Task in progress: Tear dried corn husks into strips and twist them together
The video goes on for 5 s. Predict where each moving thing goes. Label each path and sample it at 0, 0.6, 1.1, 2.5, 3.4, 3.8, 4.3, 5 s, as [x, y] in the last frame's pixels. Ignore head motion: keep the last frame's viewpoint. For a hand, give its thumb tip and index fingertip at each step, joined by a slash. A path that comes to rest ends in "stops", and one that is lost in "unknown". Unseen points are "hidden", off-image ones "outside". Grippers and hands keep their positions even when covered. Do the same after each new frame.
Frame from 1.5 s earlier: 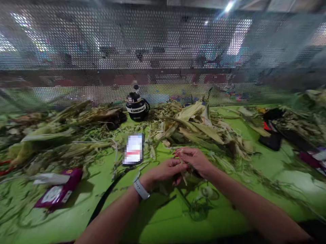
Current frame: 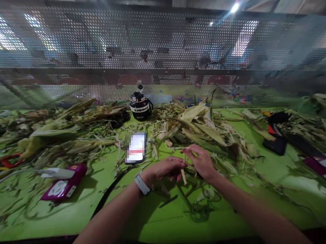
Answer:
pale corn husk strips: [183, 167] [179, 155] [181, 153] [176, 149] [176, 144] [179, 149] stops
left hand: [188, 165]/[185, 172] [184, 152]/[180, 156] [187, 157]/[185, 162] [177, 146]/[177, 142] [180, 147]/[180, 148] [182, 149]/[181, 151] [180, 146]/[180, 148] [180, 151]/[182, 150]
right hand: [184, 150]/[182, 154] [187, 144]/[187, 157] [184, 148]/[186, 155] [178, 158]/[182, 164] [188, 143]/[186, 158] [182, 152]/[185, 162] [185, 153]/[188, 163] [181, 158]/[180, 163]

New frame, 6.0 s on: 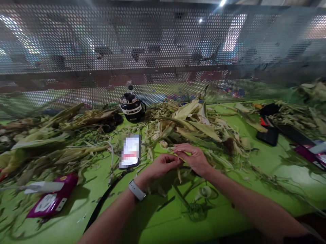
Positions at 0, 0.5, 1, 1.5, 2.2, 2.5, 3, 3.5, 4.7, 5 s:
pale corn husk strips: [178, 163] [175, 152] [177, 150] [172, 151] [171, 148] [180, 155] [176, 153] [178, 158] [173, 151] [170, 149]
left hand: [184, 163]/[181, 170] [176, 150]/[175, 157] [177, 152]/[179, 156] [174, 149]/[172, 146] [172, 149]/[172, 147] [180, 160]/[183, 151] [178, 159]/[180, 148] [182, 162]/[183, 164] [177, 154]/[176, 149] [176, 154]/[174, 147]
right hand: [176, 153]/[173, 153] [178, 147]/[184, 156] [183, 143]/[184, 146] [173, 158]/[177, 164] [185, 141]/[185, 149] [178, 149]/[177, 153] [180, 151]/[177, 148] [178, 150]/[180, 153] [188, 141]/[183, 139] [180, 149]/[179, 150]

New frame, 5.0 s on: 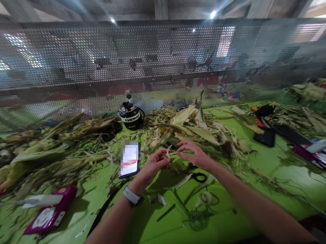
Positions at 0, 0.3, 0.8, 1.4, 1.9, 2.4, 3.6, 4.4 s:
pale corn husk strips: [169, 155] [160, 151] [170, 152] [167, 155] [171, 162] [173, 155] [171, 158] [171, 152]
left hand: [174, 160]/[173, 153] [154, 143]/[163, 148] [170, 152]/[171, 156] [171, 155]/[168, 151] [175, 172]/[178, 168] [177, 163]/[176, 159] [176, 164]/[174, 157] [172, 155]/[173, 152]
right hand: [178, 155]/[178, 156] [182, 144]/[183, 149] [174, 157]/[173, 157] [174, 161]/[174, 163] [173, 160]/[175, 163] [176, 155]/[176, 155] [176, 159]/[175, 161] [176, 155]/[176, 154]

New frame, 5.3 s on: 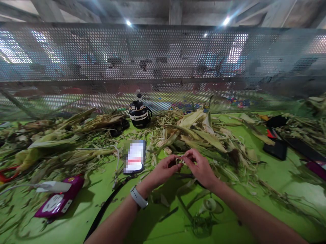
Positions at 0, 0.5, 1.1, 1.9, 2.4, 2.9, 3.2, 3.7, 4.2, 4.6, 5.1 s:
left hand: [185, 166]/[185, 162] [182, 164]/[181, 164] [185, 164]/[185, 161] [186, 169]/[185, 164] [184, 162]/[184, 162] [179, 156]/[181, 159] [179, 156]/[180, 160] [179, 156]/[177, 163] [179, 157]/[179, 161] [179, 157]/[178, 162] [178, 155]/[175, 162]
right hand: [184, 157]/[185, 157] [184, 160]/[182, 160] [182, 161]/[185, 157] [181, 162]/[182, 155] [183, 158]/[186, 163] [184, 157]/[187, 162] [182, 160]/[186, 165] [187, 152]/[191, 160] [181, 160]/[183, 162] [180, 162]/[182, 159] [179, 166]/[182, 162]

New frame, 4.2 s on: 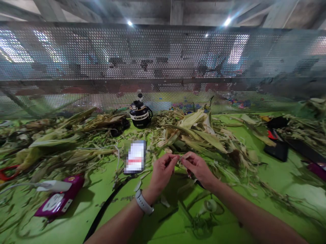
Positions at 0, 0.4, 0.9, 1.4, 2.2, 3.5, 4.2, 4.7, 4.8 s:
left hand: [179, 157]/[179, 161] [180, 157]/[178, 163] [178, 156]/[175, 162] [179, 157]/[176, 163] [177, 158]/[176, 162] [182, 157]/[181, 161] [183, 160]/[180, 160] [187, 165]/[187, 168] [187, 166]/[186, 170]
right hand: [181, 160]/[183, 163] [181, 162]/[182, 160] [180, 166]/[183, 162] [184, 162]/[187, 157] [183, 165]/[183, 152] [183, 161]/[186, 170] [188, 158]/[192, 168] [187, 156]/[193, 166] [188, 155]/[194, 165]

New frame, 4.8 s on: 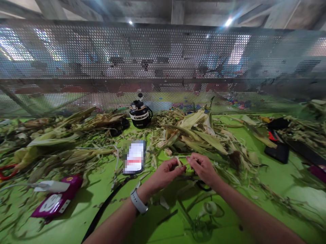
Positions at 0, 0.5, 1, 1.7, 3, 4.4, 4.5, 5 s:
pale corn husk strips: [181, 162] [187, 178] [184, 178] [189, 179] [180, 162] [176, 159] stops
left hand: [187, 167]/[186, 172] [187, 172]/[189, 179] [182, 172]/[177, 181] [188, 176]/[184, 180] [182, 159]/[180, 165] [179, 158]/[175, 155] [179, 158]/[176, 155] [178, 155]/[177, 150]
right hand: [188, 157]/[194, 166] [182, 164]/[188, 172] [182, 163]/[188, 171] [185, 162]/[191, 170] [181, 162]/[186, 170] [177, 168]/[180, 175] [176, 170]/[180, 177] [179, 170]/[184, 177]

